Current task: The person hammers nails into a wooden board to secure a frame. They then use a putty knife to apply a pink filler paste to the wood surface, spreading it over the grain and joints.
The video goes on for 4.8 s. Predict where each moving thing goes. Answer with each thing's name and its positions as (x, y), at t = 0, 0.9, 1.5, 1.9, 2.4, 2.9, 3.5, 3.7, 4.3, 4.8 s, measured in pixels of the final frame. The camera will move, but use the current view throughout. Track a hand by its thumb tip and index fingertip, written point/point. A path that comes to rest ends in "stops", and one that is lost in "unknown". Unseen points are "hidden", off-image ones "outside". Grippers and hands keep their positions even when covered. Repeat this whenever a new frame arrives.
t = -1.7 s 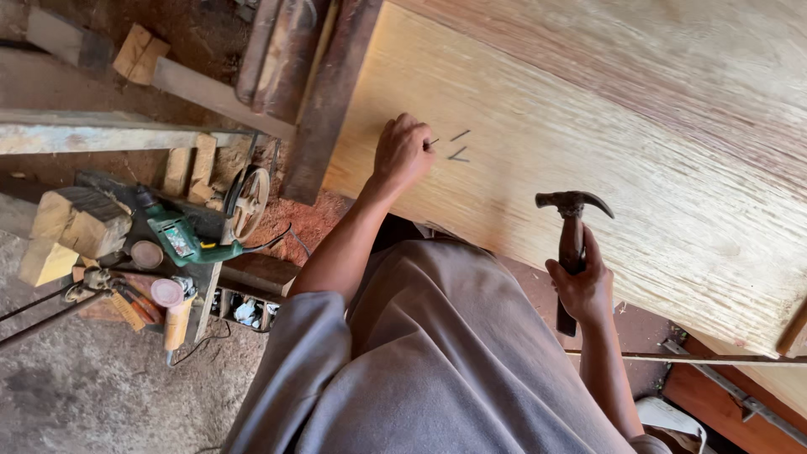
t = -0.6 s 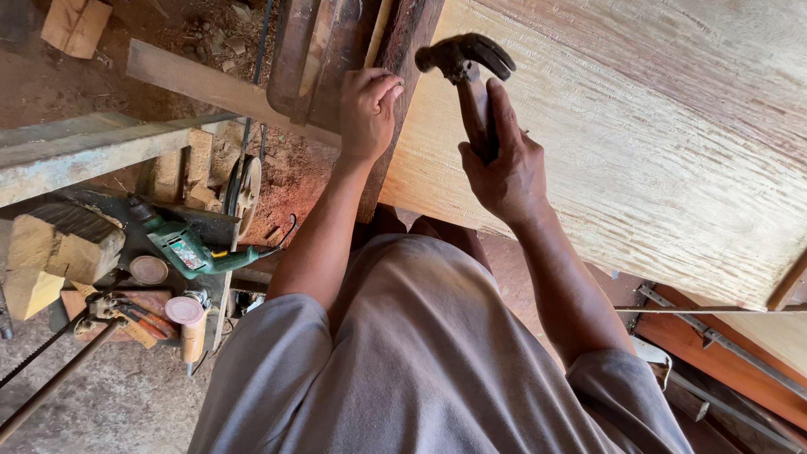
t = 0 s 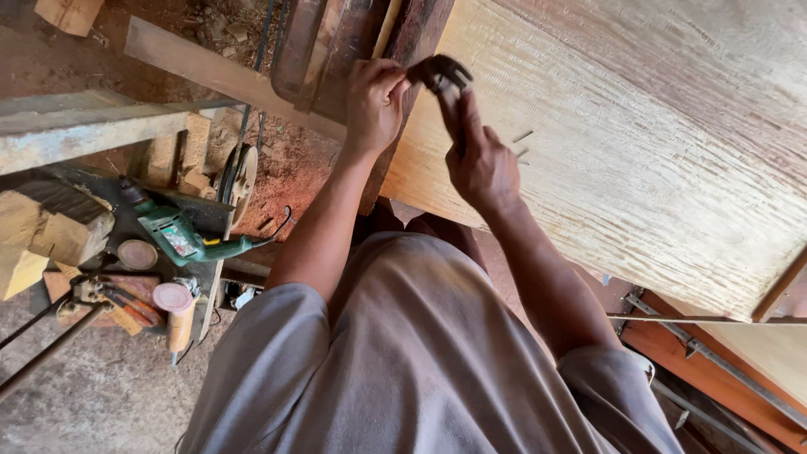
claw hammer: (451, 107) (471, 74) (453, 109) (463, 92) (493, 35) (496, 89) (511, 113) (566, 214) (569, 268) (580, 260)
small steel nail: (522, 136) (522, 136) (522, 136) (522, 136) (522, 136) (522, 136) (522, 136) (522, 136) (515, 96) (360, 121)
left hand: (403, 76)/(405, 74) (357, 111)/(346, 141) (364, 113)/(353, 141) (367, 114)/(355, 140) (362, 103)/(350, 128) (358, 97)/(350, 130) (360, 105)/(344, 132) (374, 119)/(346, 113) (488, 88)/(483, 83) (328, 116)/(329, 101)
right hand: (461, 139)/(470, 84) (476, 123)/(505, 63) (464, 133)/(461, 78) (469, 131)/(461, 71) (495, 97)/(502, 35) (468, 110)/(483, 60) (500, 171)/(530, 117) (549, 244)/(592, 210) (546, 288)/(585, 271) (566, 284)/(598, 255)

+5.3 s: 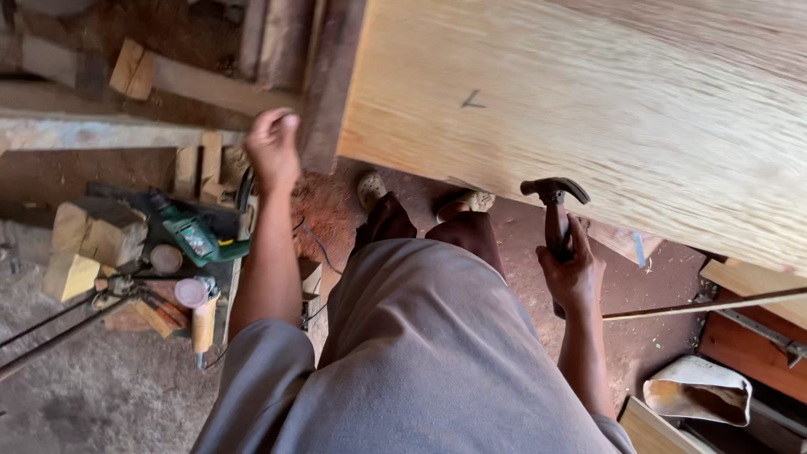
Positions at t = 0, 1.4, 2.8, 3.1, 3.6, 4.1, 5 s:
claw hammer: (556, 224) (389, 127) (485, 208) (487, 188) (418, 86) (388, 29) (386, 84)
left hand: (292, 114)/(291, 111) (349, 110)/(349, 105) (318, 89)/(324, 108) (327, 94)/(330, 113) (328, 104)/(335, 118) (320, 96)/(325, 105) (328, 103)/(334, 108)
right hand: (539, 249)/(572, 214) (394, 165)/(403, 105) (474, 239)/(504, 197) (480, 221)/(505, 172) (442, 132)/(431, 68) (421, 75)/(391, 18) (423, 124)/(382, 76)

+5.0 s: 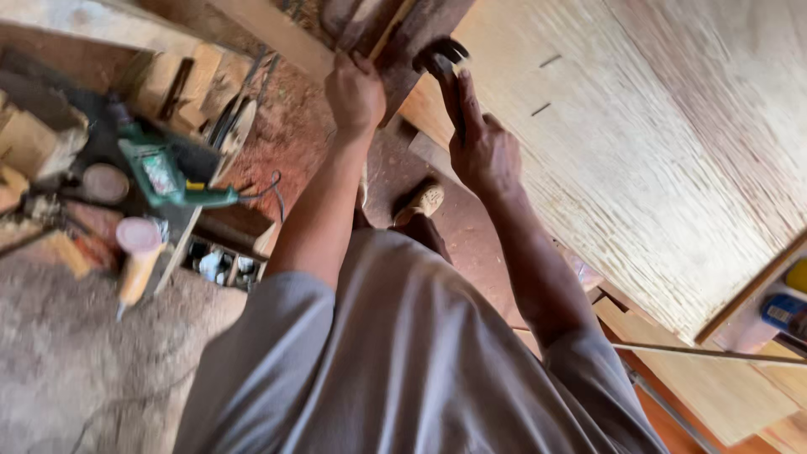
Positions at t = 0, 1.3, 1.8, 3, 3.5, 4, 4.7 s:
claw hammer: (451, 88) (523, 280) (549, 309) (535, 256) (533, 287) (532, 301) (556, 245)
small steel nail: (550, 61) (550, 61) (508, 79) hidden hidden hidden hidden
small steel nail: (541, 108) (541, 108) (541, 108) (541, 108) (550, 194) (575, 206) hidden
left hand: (361, 55)/(362, 61) (338, 78)/(315, 59) (496, 75)/(495, 63) (494, 156)/(493, 154) (487, 170)/(485, 165) (505, 173)/(521, 160) (366, 203)/(370, 185)
right hand: (466, 143)/(454, 82) (501, 303)/(549, 280) (528, 323)/(570, 307) (517, 278)/(552, 257) (519, 308)/(549, 290) (518, 321)/(548, 302) (536, 267)/(565, 242)

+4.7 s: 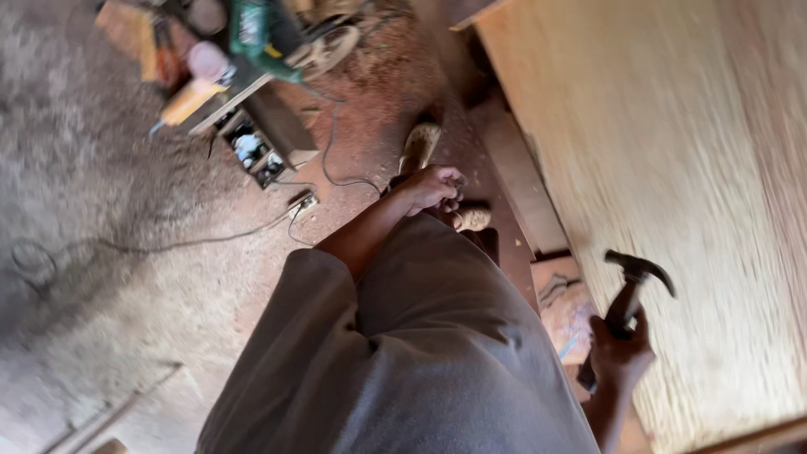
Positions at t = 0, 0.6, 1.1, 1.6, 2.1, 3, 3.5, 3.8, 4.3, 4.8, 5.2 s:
claw hammer: (624, 303) (430, 251) (283, 282) (152, 239) hidden hidden hidden hidden hidden hidden hidden
large wooden panel with edge battens: (700, 202) (700, 202) (700, 202) (700, 202) (700, 202) (700, 202) (719, 50) (707, 57) (696, 56) (681, 47) (668, 44)
left hand: (456, 192)/(466, 180) (212, 248)/(210, 243) (208, 329)/(206, 325) outside (234, 226)/(237, 222) outside outside outside outside outside outside
right hand: (594, 317)/(634, 304) (428, 283)/(441, 244) (279, 300)/(285, 285) (166, 256)/(179, 255) (375, 175)/(392, 176) (581, 305)/(569, 293) (607, 275)/(599, 263) (615, 270)/(601, 258) (588, 275)/(580, 263) (591, 269)/(576, 261) (565, 265)/(553, 256)

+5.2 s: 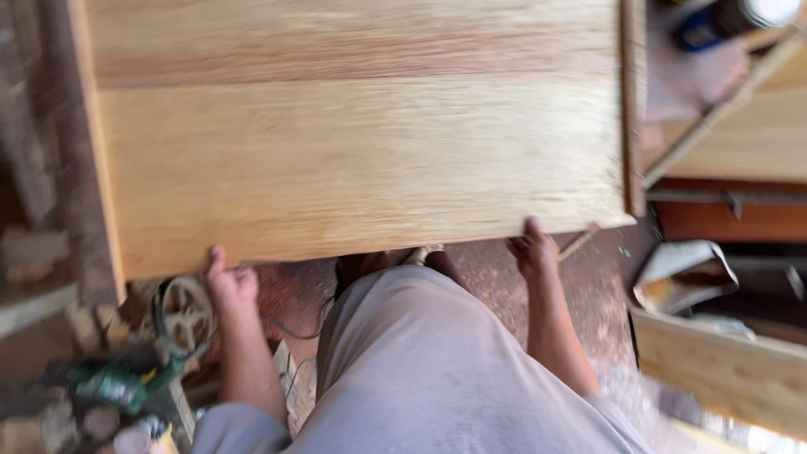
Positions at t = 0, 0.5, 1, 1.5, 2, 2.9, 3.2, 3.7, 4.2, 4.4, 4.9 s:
large wooden panel with edge battens: (359, 88) (345, 124) (366, 104) (368, 101) (334, 116) (341, 74) (353, 63) (332, 70) (334, 113) (337, 107) (378, 126)
long thin wooden strip: (706, 124) (706, 124) (706, 124) (706, 124) (706, 124) (706, 124) (706, 124) (706, 124) (706, 124) (706, 124) (776, 154)
left hand: (217, 245)/(220, 236) (218, 277)/(224, 271) (223, 262)/(225, 258) (221, 267)/(223, 261) (214, 282)/(217, 273) (159, 272)/(148, 261) (148, 264)/(141, 259) (192, 251)/(193, 240) (234, 280)/(242, 275) (238, 283)/(245, 275) (370, 286)/(363, 285)
right hand: (533, 216)/(522, 222) (542, 211)/(537, 215) (535, 213)/(527, 218) (540, 210)/(531, 208) (552, 212)/(547, 207) (588, 207)/(590, 201) (606, 211)/(608, 200) (547, 202)/(548, 196) (528, 216)/(524, 216) (573, 247)/(568, 249) (684, 98)/(717, 80)

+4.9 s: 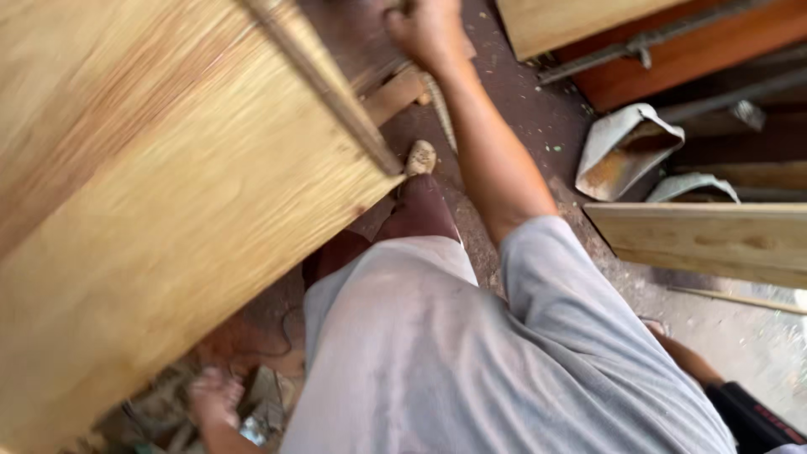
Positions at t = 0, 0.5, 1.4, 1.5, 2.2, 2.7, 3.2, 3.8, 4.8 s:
long thin wooden strip: (435, 95) (700, 78) (569, 15) stops
small board with pink filler: hidden hidden hidden hidden (276, 183) (285, 199) (297, 219) (423, 286) (136, 324)
blue-handled putty knife: hidden hidden hidden hidden (290, 171) (298, 193) (308, 219) (437, 338) (206, 353)
left hand: (208, 365)/(208, 362) (319, 307)/(310, 309) (396, 317)/(384, 319) (394, 321)/(383, 322) (394, 419)/(397, 418) (379, 393)/(380, 393) (306, 401)/(302, 398) (180, 375)/(173, 367) (32, 422)/(42, 406)
right hand: (385, 24)/outside outside (547, 132)/(537, 121) (501, 188)/(487, 183) (309, 176)/(318, 169) (287, 162)/(285, 165) (320, 220)/(321, 214) (451, 347)/(450, 322) (229, 364)/(223, 337)

